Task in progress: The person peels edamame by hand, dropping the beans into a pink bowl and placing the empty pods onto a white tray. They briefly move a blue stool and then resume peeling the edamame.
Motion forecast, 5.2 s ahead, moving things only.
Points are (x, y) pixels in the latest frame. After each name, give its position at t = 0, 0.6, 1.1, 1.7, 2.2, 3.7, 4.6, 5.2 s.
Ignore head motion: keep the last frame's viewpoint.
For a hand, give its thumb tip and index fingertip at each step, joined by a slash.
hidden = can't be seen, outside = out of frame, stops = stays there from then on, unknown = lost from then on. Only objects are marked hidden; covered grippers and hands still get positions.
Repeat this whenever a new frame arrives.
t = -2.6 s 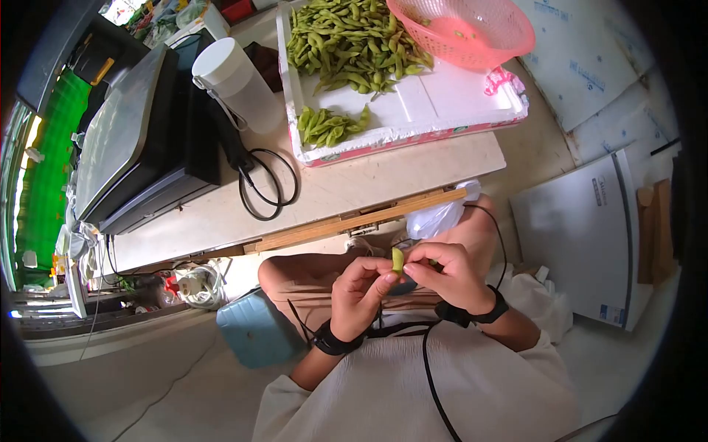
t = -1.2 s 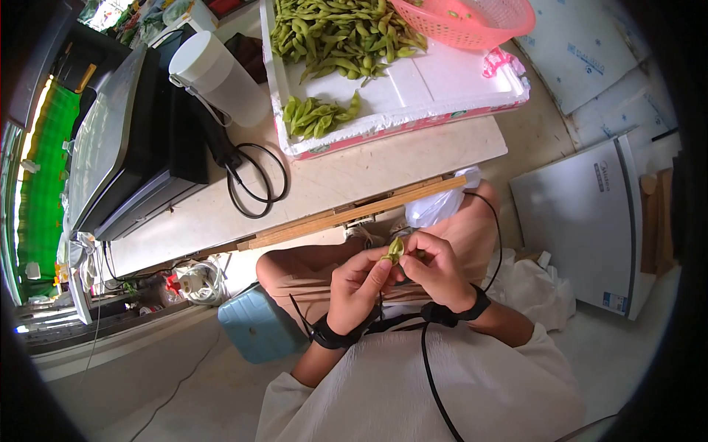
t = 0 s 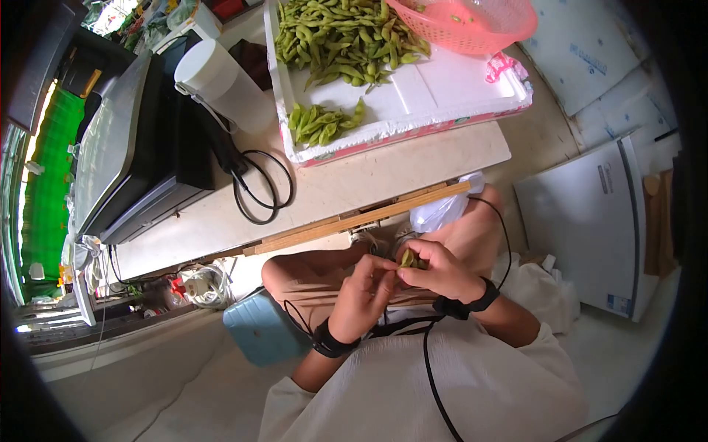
green edamame pod: hidden hidden hidden hidden (340, 46) (398, 271) (403, 264) (388, 256)
left hand: (394, 276)/(391, 267) (312, 149)/(312, 142) (319, 202)/(325, 189) (379, 305)/(387, 297) (369, 305)/(375, 296) (392, 284)/(389, 270) (392, 283)/(386, 272) (388, 277)/(382, 270)
right hand: (399, 273)/(399, 267) (449, 215)/(433, 227) (458, 220)/(437, 228) (358, 54)/(370, 54) (353, 43)/(368, 49) outside/(459, 438) (404, 279)/(402, 270) (401, 272)/(397, 267)

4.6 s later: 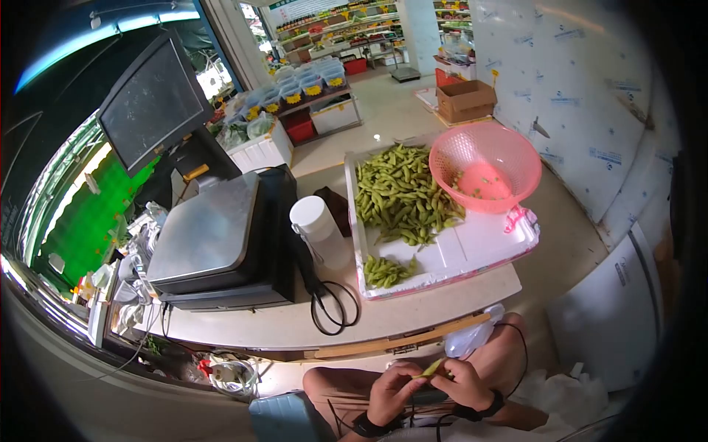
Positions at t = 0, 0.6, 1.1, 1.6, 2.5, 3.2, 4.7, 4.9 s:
green edamame pod: (431, 368) (422, 364) (422, 364) (420, 362) (418, 363) (415, 368) (420, 369) (425, 363)
left hand: (422, 381)/(418, 373) (420, 379)/(416, 374) (422, 380)/(417, 378) (421, 376)/(416, 368) (408, 369)/(415, 366) (407, 371)/(413, 371) (415, 369)/(413, 367) (419, 365)/(419, 362)
right hand: (431, 378)/(431, 373) (429, 375)/(427, 372) (429, 375)/(428, 374) (425, 372)/(428, 373) (422, 372)/(423, 374) (419, 373)/(417, 357) (422, 373)/(423, 366) (427, 368)/(428, 364)

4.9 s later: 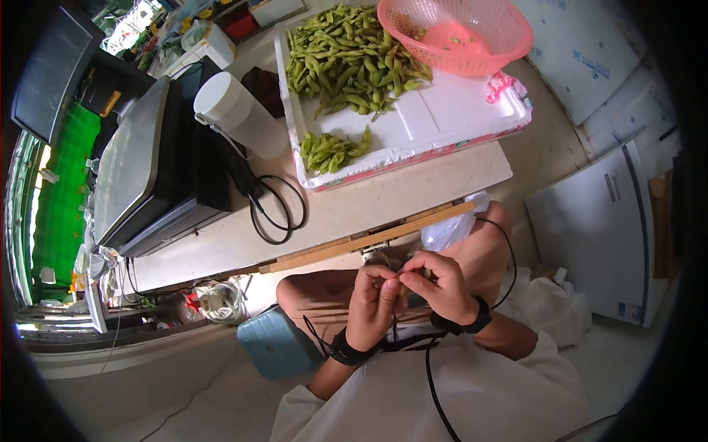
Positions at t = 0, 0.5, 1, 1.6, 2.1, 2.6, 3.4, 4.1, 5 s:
left hand: (390, 279)/(389, 274) (360, 165)/(363, 154) (385, 201)/(388, 186) (342, 294)/(343, 287) (348, 308)/(349, 303) (367, 270)/(358, 270) (363, 237)/(366, 237) (368, 229)/(365, 229) (374, 222)/(376, 222)
right hand: (401, 282)/(402, 275) (461, 225)/(462, 236) (477, 200)/(471, 219) (466, 257)/(455, 257) (461, 272)/(451, 273) (460, 288)/(451, 287) (411, 286)/(405, 282) (389, 259)/(388, 257) (397, 253)/(398, 257)

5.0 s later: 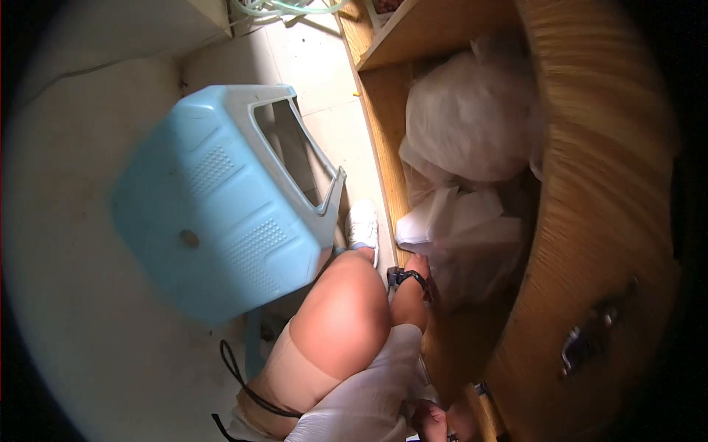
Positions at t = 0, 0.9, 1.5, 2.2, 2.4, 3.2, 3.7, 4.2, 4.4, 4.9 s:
green edamame pod: hidden hidden hidden hidden hidden (566, 436) hidden outside outside outside
left hand: (423, 266)/(420, 262) outside outside outside outside outside outside outside outside outside
right hand: (423, 409)/(416, 403) outside unknown

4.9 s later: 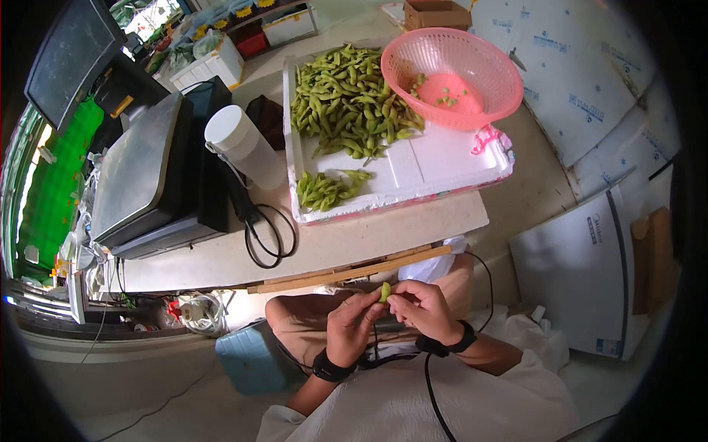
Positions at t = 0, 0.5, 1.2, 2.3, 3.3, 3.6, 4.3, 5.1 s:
green edamame pod: (384, 293) (386, 295) (383, 292) (389, 305) (344, 253) hidden hidden hidden
left hand: (380, 307)/(379, 293) (376, 307)/(384, 292) (382, 306)/(382, 296) (379, 314)/(369, 309) (334, 263)/(333, 247) (309, 178)/(307, 176) (338, 304)/(348, 297) (384, 322)/(382, 304)
right hand: (392, 302)/(387, 298) (390, 297)/(387, 298) (388, 301)/(392, 301) (380, 315)/(378, 305) (414, 264)/(402, 265) (422, 180)/(404, 185) (394, 134)/(394, 139) (392, 314)/(384, 308)

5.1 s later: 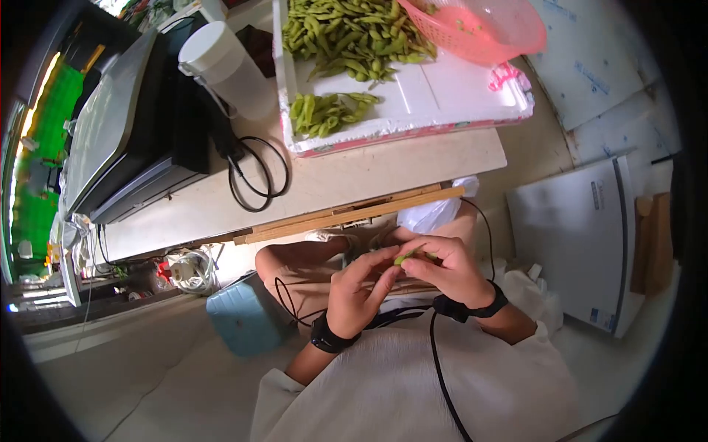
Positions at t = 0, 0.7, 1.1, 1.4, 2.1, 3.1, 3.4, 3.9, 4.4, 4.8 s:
green edamame pod: (402, 261) (399, 250) (400, 250) (405, 249) (406, 248) (406, 247) (404, 244) hidden hidden hidden
left hand: (397, 273)/(396, 251) (395, 265)/(392, 254) (394, 268)/(393, 257) (398, 267)/(400, 259) (396, 259)/(402, 256) (392, 260)/(394, 248) (394, 258)/(389, 240) (351, 220)/(343, 209) (303, 86)/(303, 78) (320, 126)/(320, 107)
right hand: (407, 263)/(398, 256) (407, 259)/(400, 254) (406, 260)/(404, 260) (410, 257)/(414, 261) (408, 258)/(415, 259) (405, 263)/(400, 252) (400, 251)/(398, 250) (414, 247)/(405, 252) (423, 246)/(414, 254) (421, 255)/(409, 253)

